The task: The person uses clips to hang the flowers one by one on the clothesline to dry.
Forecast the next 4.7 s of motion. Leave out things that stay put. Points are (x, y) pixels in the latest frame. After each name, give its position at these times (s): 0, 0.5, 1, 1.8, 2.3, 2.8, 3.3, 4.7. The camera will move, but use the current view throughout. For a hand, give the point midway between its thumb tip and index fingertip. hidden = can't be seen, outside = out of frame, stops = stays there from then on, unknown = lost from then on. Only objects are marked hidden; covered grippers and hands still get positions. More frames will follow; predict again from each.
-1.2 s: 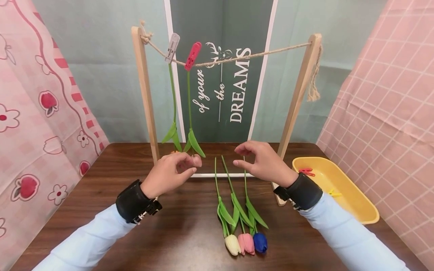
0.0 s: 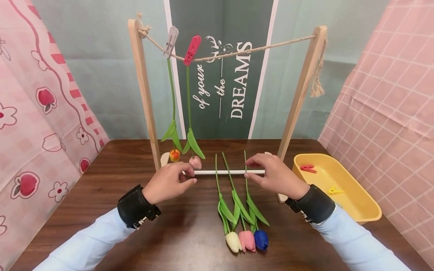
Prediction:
left hand: (197, 181) (198, 186) (197, 187) (195, 189) (194, 191) (194, 192) (194, 193) (190, 194)
right hand: (250, 173) (253, 179) (256, 181) (264, 182) (284, 178) (309, 171) (336, 178) (341, 191)

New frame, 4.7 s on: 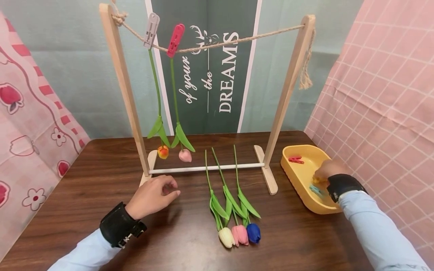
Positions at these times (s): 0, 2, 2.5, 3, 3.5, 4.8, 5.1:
yellow clothespin: (318, 180) (321, 173) (317, 165) (303, 152) (287, 152) (263, 158) (261, 159)
left hand: (181, 193) (180, 193) (181, 192) (188, 189) (193, 187) (206, 181) (209, 180)
right hand: (327, 181) (326, 171) (322, 164) (305, 153) (291, 151) (263, 159) (260, 161)

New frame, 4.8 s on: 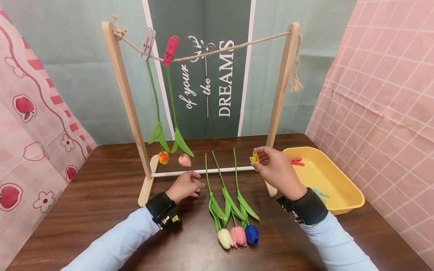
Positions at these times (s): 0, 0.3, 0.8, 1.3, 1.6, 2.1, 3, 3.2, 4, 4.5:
yellow clothespin: (254, 158) (252, 159) (248, 161) (247, 162) (246, 162) (244, 161) (243, 146) (243, 140) (239, 116) (233, 100)
cream white tulip: (212, 199) (212, 199) (212, 199) (212, 199) (213, 198) (211, 194) (208, 184) (207, 179) (205, 160) (204, 148)
left hand: (205, 183) (208, 182) (211, 182) (213, 184) (213, 184) (212, 177) (211, 168) (210, 166) (208, 149) (207, 137)
right hand: (258, 160) (255, 162) (251, 164) (250, 165) (249, 166) (247, 163) (247, 148) (246, 142) (243, 114) (239, 95)

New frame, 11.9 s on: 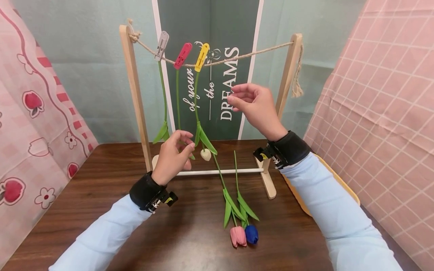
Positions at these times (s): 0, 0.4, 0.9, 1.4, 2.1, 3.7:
left hand: (197, 142) (195, 150) (194, 155) (195, 160) (193, 171) (186, 177)
right hand: (234, 94) (242, 104) (249, 118) (257, 128) (275, 140) (316, 181)

